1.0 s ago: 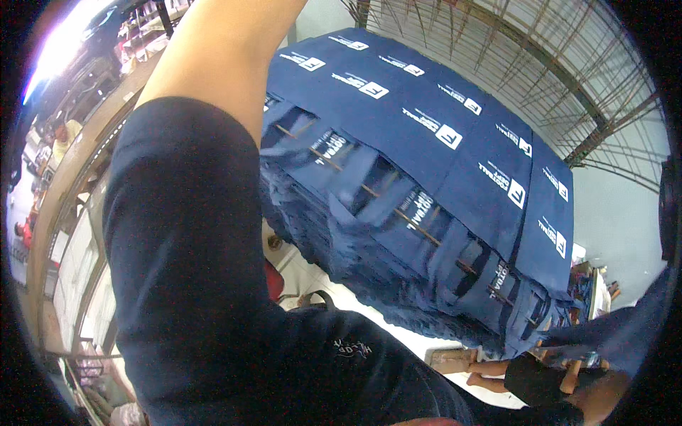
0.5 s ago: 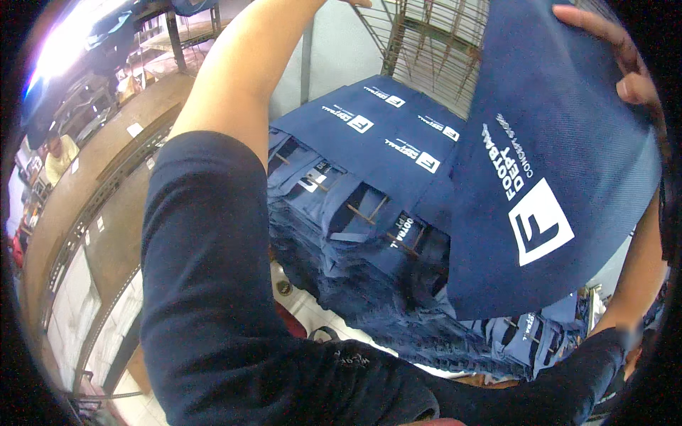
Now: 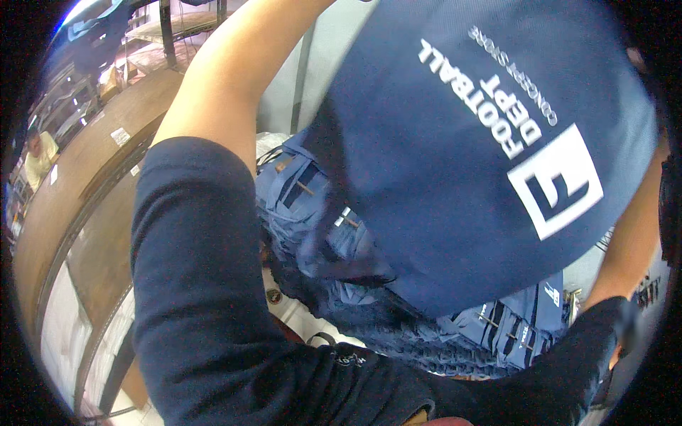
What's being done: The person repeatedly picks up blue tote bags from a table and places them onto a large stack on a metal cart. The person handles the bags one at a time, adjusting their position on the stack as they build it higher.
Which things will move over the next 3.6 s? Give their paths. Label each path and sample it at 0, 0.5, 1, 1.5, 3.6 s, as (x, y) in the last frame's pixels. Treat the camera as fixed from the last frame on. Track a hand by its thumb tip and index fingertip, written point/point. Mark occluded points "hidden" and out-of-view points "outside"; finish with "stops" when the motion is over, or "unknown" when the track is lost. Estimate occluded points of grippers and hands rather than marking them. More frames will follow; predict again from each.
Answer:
blue tote bag with white logo: (448, 194) (352, 183) (342, 173) (330, 199) (547, 325)
left hand: outside outside outside (349, 0)/outside (535, 37)/(539, 14)

